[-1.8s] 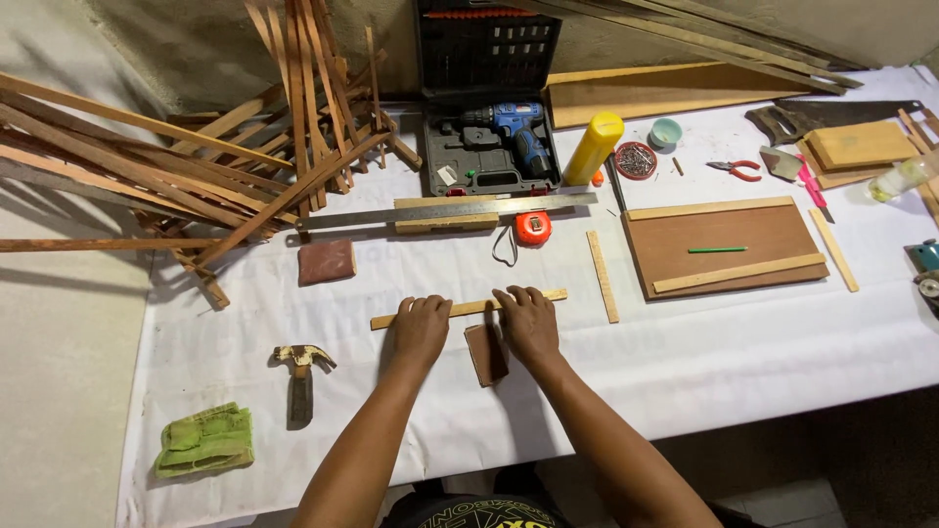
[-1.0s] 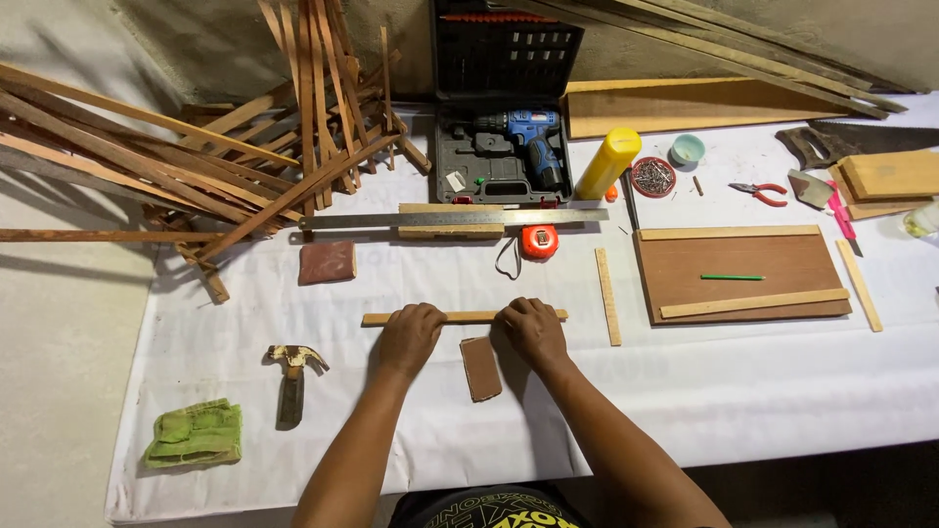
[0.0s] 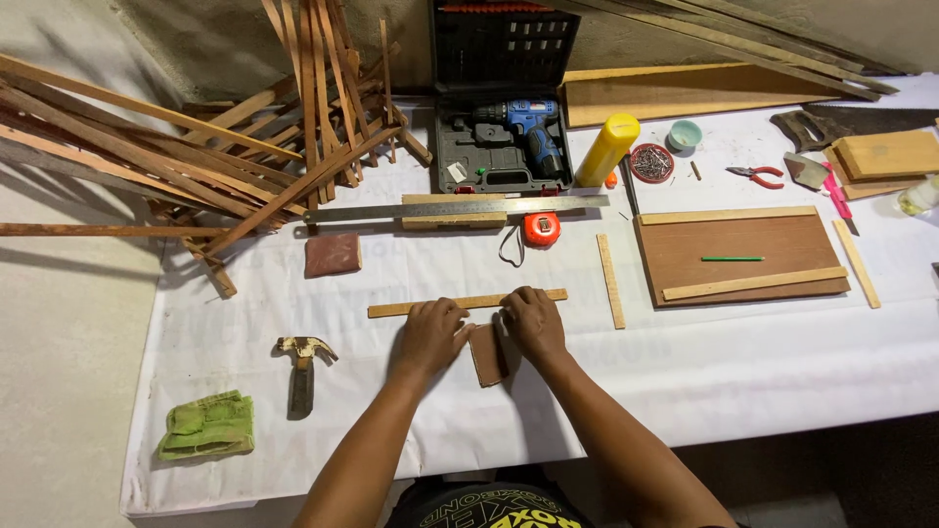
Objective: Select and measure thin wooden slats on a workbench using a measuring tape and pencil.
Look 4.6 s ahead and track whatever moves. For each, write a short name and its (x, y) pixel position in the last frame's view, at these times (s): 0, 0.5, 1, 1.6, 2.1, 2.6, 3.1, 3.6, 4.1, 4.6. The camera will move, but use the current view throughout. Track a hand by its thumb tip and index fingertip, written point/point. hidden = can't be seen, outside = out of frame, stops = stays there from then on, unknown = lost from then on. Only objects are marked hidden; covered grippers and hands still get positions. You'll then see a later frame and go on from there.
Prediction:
folded brown sandpaper with tan backing: (489, 355) (485, 334) (496, 309) (482, 309) (554, 301) (471, 307) (557, 311) (474, 314) (532, 310) (507, 308)
left hand: (473, 328)/(464, 317) (481, 324)/(469, 315) (459, 334)/(454, 312) (454, 327)/(457, 310) (453, 327)/(457, 309) (448, 323)/(450, 309) (437, 332)/(438, 322) (450, 326)/(456, 311) (437, 339)/(439, 311) (444, 342)/(449, 308)
right hand: (503, 312)/(505, 305) (475, 359)/(499, 310) (496, 327)/(500, 303) (489, 331)/(482, 303) (552, 322)/(552, 293) (476, 332)/(469, 303) (565, 339)/(557, 305) (475, 340)/(470, 310) (539, 335)/(529, 306) (508, 331)/(503, 301)

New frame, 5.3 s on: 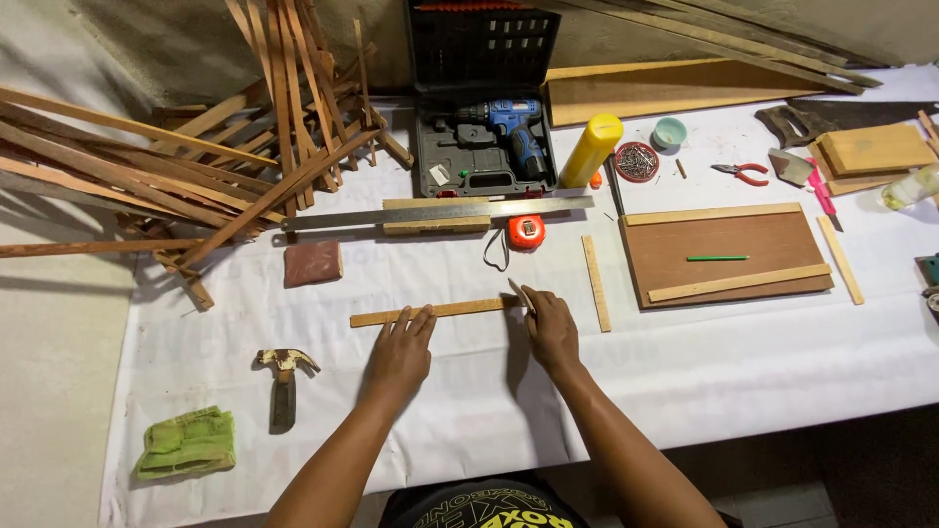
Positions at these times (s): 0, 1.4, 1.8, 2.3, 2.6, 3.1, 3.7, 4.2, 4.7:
folded brown sandpaper with tan backing: (521, 299) (540, 297) (459, 305) (528, 299) (540, 302) (456, 307) (518, 306) (474, 306) (537, 302)
right hand: (531, 315)/(524, 286) (538, 319)/(534, 295) (452, 332)/(448, 304) (529, 323)/(521, 296) (537, 320)/(533, 293) (461, 336)/(451, 308) (516, 328)/(510, 302) (478, 336)/(466, 308) (536, 332)/(531, 301)

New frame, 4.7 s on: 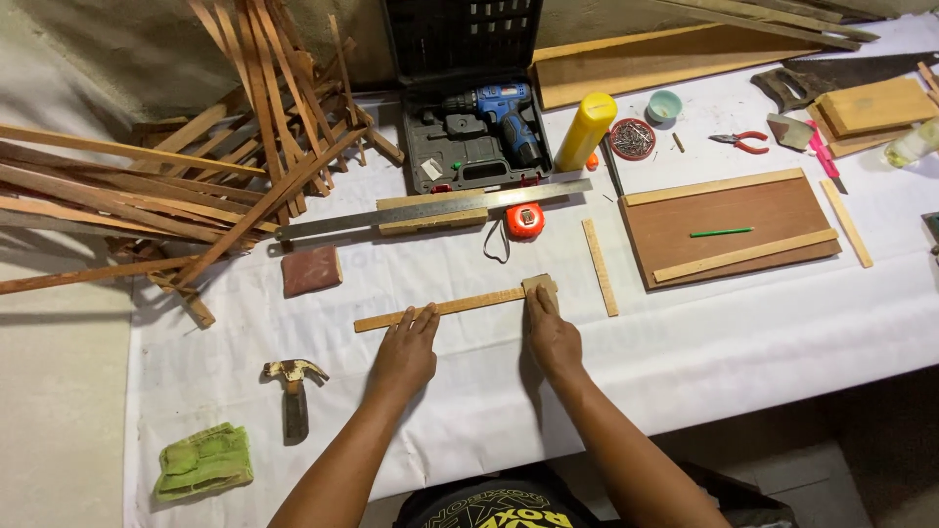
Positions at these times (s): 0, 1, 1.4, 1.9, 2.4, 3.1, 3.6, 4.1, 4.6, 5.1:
thin light wooden slat: (455, 305) (457, 309) (468, 305) (479, 298) (472, 304) (475, 302) (481, 303) (471, 305) (485, 302) (481, 306)
folded brown sandpaper with tan backing: (540, 292) (455, 313) (465, 309) (392, 319) (449, 308) (389, 324) (448, 313) (427, 317) (404, 324) (454, 315)
left hand: (421, 347)/(433, 310) (472, 336)/(449, 313) (504, 339)/(475, 299) (438, 341)/(399, 306) (463, 330)/(456, 297) (404, 345)/(395, 312) (458, 336)/(455, 303) (440, 337)/(433, 306) (428, 342)/(415, 311) (472, 339)/(463, 307)
right hand: (541, 322)/(533, 291) (501, 316)/(489, 293) (512, 324)/(500, 294) (513, 301)/(508, 296) (504, 303)/(504, 301) (507, 301)/(505, 297) (517, 303)/(512, 297) (505, 318)/(495, 292) (500, 330)/(488, 295) (500, 331)/(484, 303)

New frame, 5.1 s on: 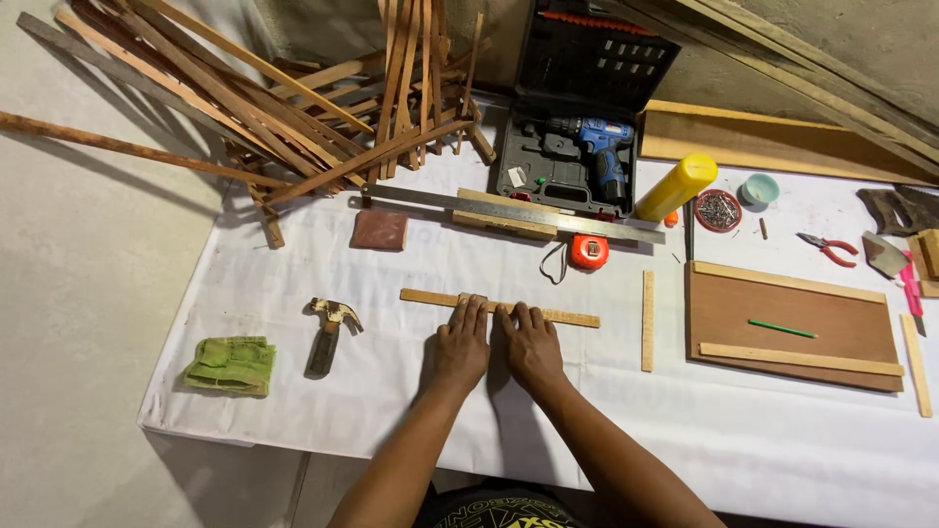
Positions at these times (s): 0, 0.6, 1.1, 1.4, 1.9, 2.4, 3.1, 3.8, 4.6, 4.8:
folded brown sandpaper with tan backing: (469, 308) (403, 303) (480, 315) (431, 303) (431, 304) (474, 308) (429, 309) (430, 309) (366, 317) (366, 317)
left hand: (480, 337)/(480, 304) (419, 329)/(416, 292) (491, 340)/(490, 306) (442, 327)/(440, 291) (440, 332)/(444, 298) (481, 337)/(484, 303) (438, 337)/(440, 301) (439, 336)/(440, 301) (442, 313)/(447, 300) (444, 311)/(449, 305)
right hand: (510, 336)/(503, 304) (505, 334)/(498, 304) (509, 338)/(502, 308) (516, 337)/(502, 305) (509, 333)/(499, 305) (508, 340)/(501, 306) (510, 338)/(499, 308) (509, 341)/(495, 309) (510, 320)/(513, 316) (521, 320)/(519, 314)

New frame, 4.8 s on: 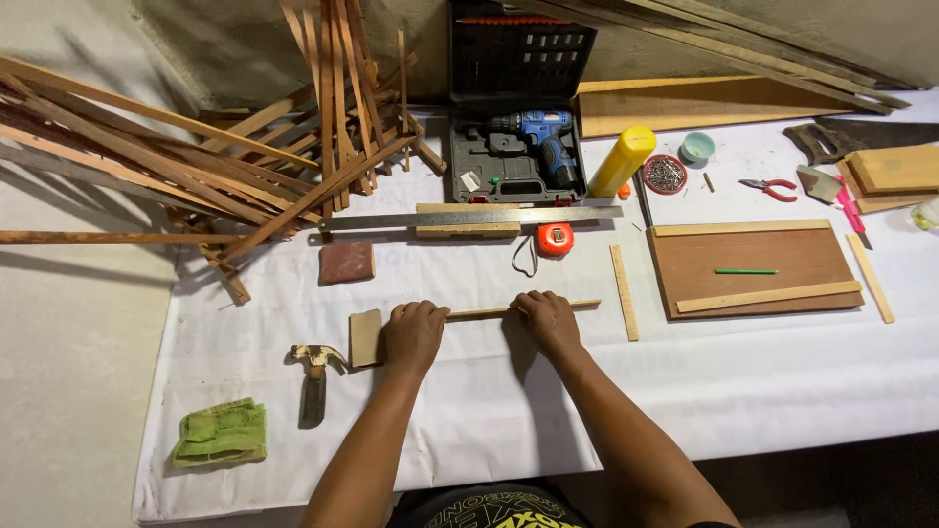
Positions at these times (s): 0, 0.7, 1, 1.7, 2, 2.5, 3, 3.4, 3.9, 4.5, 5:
thin light wooden slat: (496, 312) (509, 304) (502, 308) (480, 305) (467, 306) (468, 310) (501, 297) (467, 306) (451, 307) (480, 306) (502, 313)
left hand: (443, 319)/(447, 312) (472, 311)/(470, 291) (503, 355)/(499, 309) (468, 313)/(470, 300) (451, 309)/(451, 307) (493, 324)/(485, 285) (423, 319)/(397, 280) (475, 319)/(473, 293) (461, 319)/(460, 293) (482, 339)/(479, 295) (508, 327)/(501, 307)
right hand: (519, 312)/(516, 307) (522, 308)/(523, 304) (515, 306)/(513, 303) (485, 327)/(483, 305) (539, 309)/(546, 284) (514, 311)/(506, 294) (548, 302)/(539, 289) (499, 330)/(488, 288) (511, 320)/(522, 275) (505, 310)/(499, 300) (527, 317)/(521, 304)

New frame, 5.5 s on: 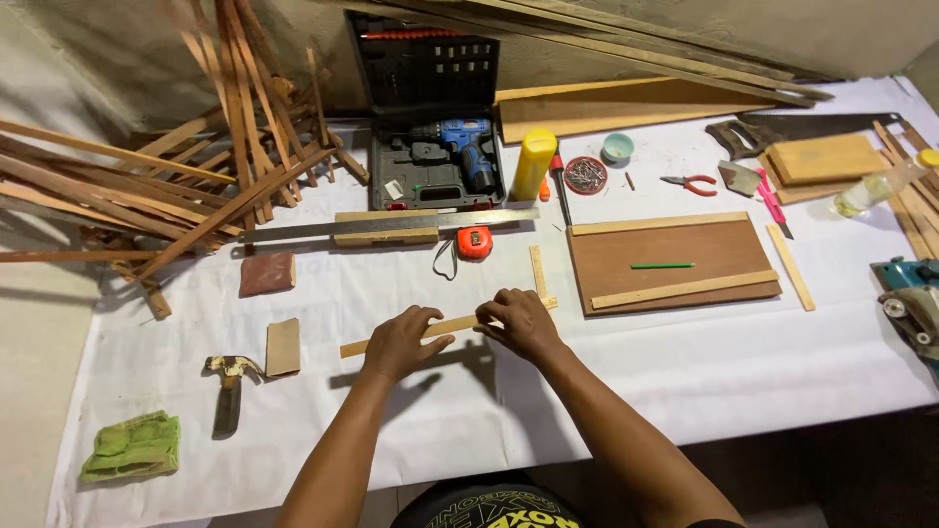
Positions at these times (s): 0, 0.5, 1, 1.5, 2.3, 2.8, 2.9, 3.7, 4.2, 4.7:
thin light wooden slat: (449, 326) (506, 305) (603, 284) (644, 249) (651, 254) (656, 250) (652, 253) (648, 236) stops
left hand: (451, 338)/(437, 320) (488, 317)/(488, 302) (584, 294)/(582, 277) (614, 255)/(616, 249) (623, 259)/(617, 253) (625, 261)/(618, 249) (614, 267)/(610, 257) (638, 246)/(635, 230) (637, 239)/(634, 233) (652, 244)/(646, 234)
right hand: (477, 327)/(484, 317) (542, 309)/(541, 295) (638, 287)/(636, 271) (681, 250)/(679, 237) (683, 257)/(679, 245) (680, 257)/(678, 246) (686, 254)/(684, 243) (682, 237)/(683, 230) (682, 237)/(683, 225) (685, 247)/(687, 234)

